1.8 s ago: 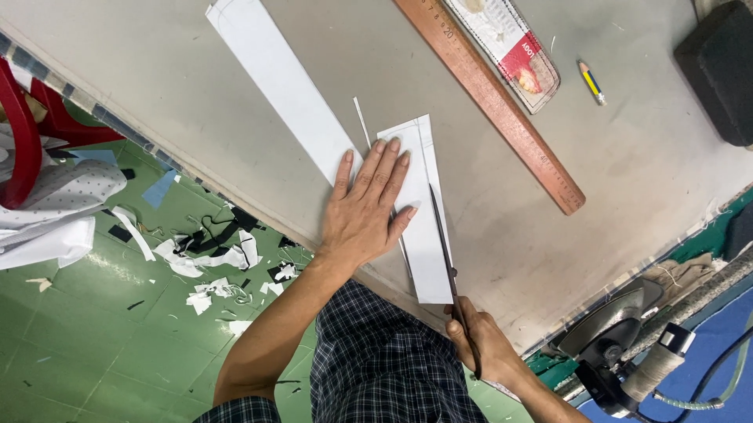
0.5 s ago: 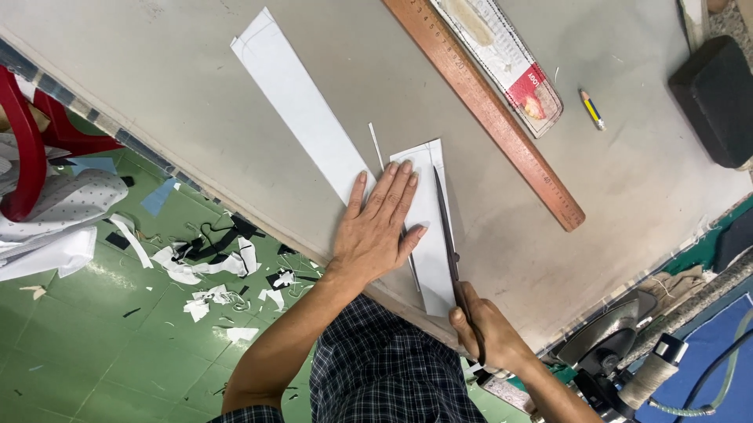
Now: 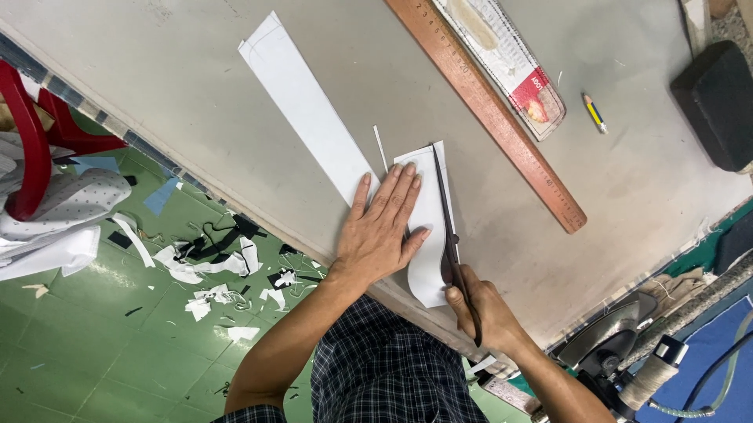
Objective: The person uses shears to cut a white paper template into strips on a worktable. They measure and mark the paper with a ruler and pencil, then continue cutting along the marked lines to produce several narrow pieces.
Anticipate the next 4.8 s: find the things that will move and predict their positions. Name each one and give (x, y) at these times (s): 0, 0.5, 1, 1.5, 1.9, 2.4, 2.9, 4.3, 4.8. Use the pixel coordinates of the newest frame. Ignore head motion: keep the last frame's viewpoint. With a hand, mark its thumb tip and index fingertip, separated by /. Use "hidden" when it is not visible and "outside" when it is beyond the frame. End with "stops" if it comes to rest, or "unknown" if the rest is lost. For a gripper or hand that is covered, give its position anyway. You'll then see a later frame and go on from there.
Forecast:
large black tailor's shears: (453, 244) (568, 315) (619, 382) outside outside outside outside (634, 407) (616, 387)
white paper template piece: (428, 223) (429, 206) (554, 291) (575, 337) (618, 322) (747, 389) (739, 351) outside outside
left hand: (432, 232)/(421, 175) (435, 242)/(459, 204) (564, 320)/(530, 315) (584, 398)/(590, 388) (632, 361)/(654, 318) outside outside outside outside
right hand: (446, 292)/(446, 287) (512, 357)/(527, 334) (549, 397)/(575, 388) outside outside outside/(648, 417) outside outside/(541, 403) outside/(539, 397)

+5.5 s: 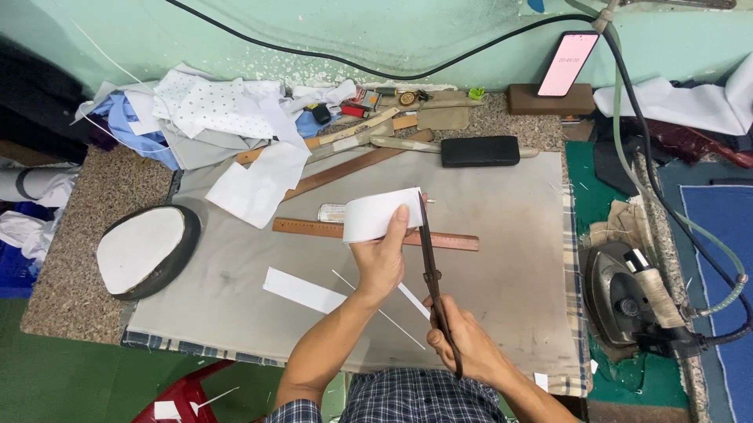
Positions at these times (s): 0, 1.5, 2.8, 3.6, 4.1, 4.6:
white paper template piece: (381, 215) (381, 219) (392, 245) (387, 241) (388, 250) (387, 251)
left hand: (403, 210)/(396, 200) (402, 213)/(397, 205) (417, 241)/(411, 234) (403, 233)/(396, 219) (408, 240)/(405, 229) (408, 240)/(407, 228)

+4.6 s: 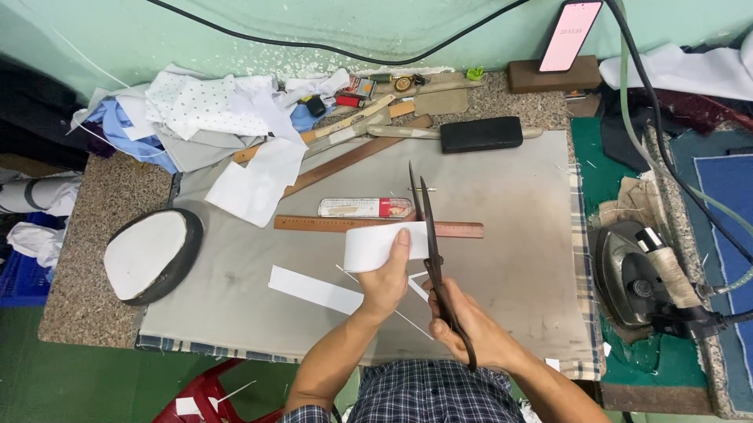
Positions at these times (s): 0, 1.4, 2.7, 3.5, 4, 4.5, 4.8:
white paper template piece: (385, 246) (380, 242) (379, 235) (379, 229) (379, 225) stops
right hand: (429, 321)/(424, 304) (436, 317)/(433, 309) (442, 316)/(438, 307) stops

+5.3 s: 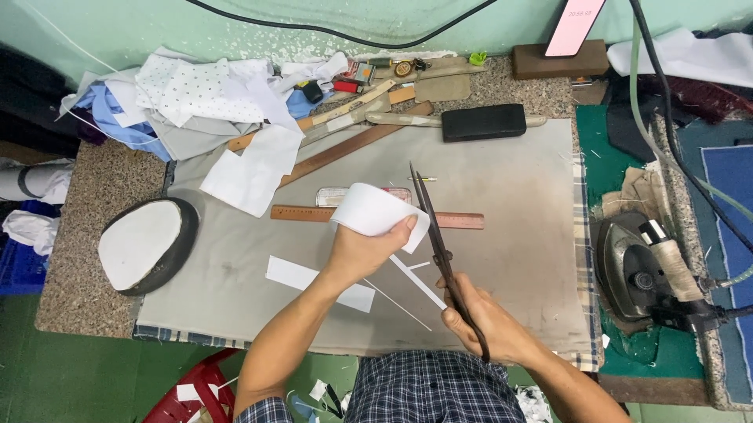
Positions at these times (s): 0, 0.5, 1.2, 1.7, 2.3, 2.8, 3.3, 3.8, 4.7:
large black tailor's shears: (442, 258) (442, 259) (443, 260) (442, 260) (443, 262) (444, 263) (444, 264) (444, 266) (499, 277)
white paper template piece: (379, 215) (378, 216) (377, 212) (377, 209) (378, 208) (377, 206) (378, 205) (380, 217) (317, 207)
left hand: (412, 221)/(404, 206) (412, 223)/(405, 210) (410, 224)/(403, 206) (409, 222)/(408, 198) (408, 222)/(407, 197) (408, 224)/(404, 198) (408, 225)/(401, 202) (409, 227)/(404, 207) (332, 202)/(338, 190)
right hand: (441, 310)/(436, 299) (441, 309)/(438, 300) (446, 311)/(439, 301) (446, 309)/(442, 298) (447, 312)/(442, 299) (448, 312)/(443, 300) (449, 314)/(442, 296) (454, 315)/(439, 307) (495, 327)/(482, 304)

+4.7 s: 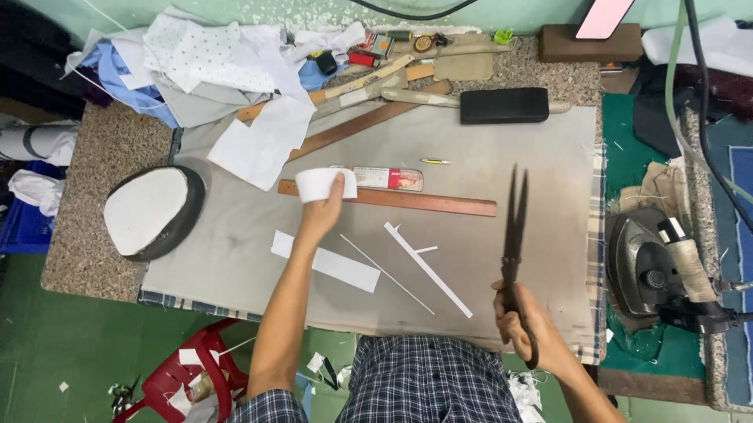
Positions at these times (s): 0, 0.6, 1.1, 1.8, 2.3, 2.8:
large black tailor's shears: (511, 266) (590, 307) (534, 338) (509, 343) stops
white paper template piece: (326, 183) (413, 226) (390, 256) stops
left hand: (344, 178)/(349, 167) (434, 245)/(434, 244) (426, 305)/(421, 327) (427, 288)/(416, 263) stops
right hand: (503, 314)/(490, 291) (578, 348)/(557, 330) (548, 369)/(540, 372) (520, 366)/(525, 368) (520, 369)/(525, 370) (517, 371)/(525, 375)

